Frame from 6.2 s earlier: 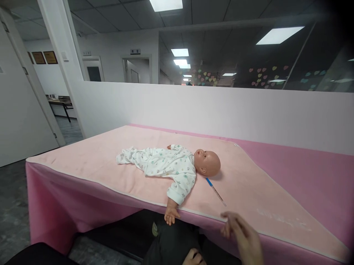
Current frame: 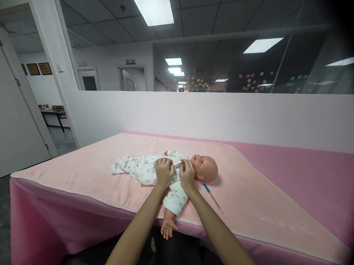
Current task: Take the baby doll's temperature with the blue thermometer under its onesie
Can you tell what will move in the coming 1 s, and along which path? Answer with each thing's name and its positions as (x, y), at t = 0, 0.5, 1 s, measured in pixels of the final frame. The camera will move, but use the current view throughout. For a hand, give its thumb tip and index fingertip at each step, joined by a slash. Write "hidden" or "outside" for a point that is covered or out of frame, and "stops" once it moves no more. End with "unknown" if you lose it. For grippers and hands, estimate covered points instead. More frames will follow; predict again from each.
right hand: (184, 164)/(180, 161) (183, 166)/(178, 162) (178, 169)/(175, 163)

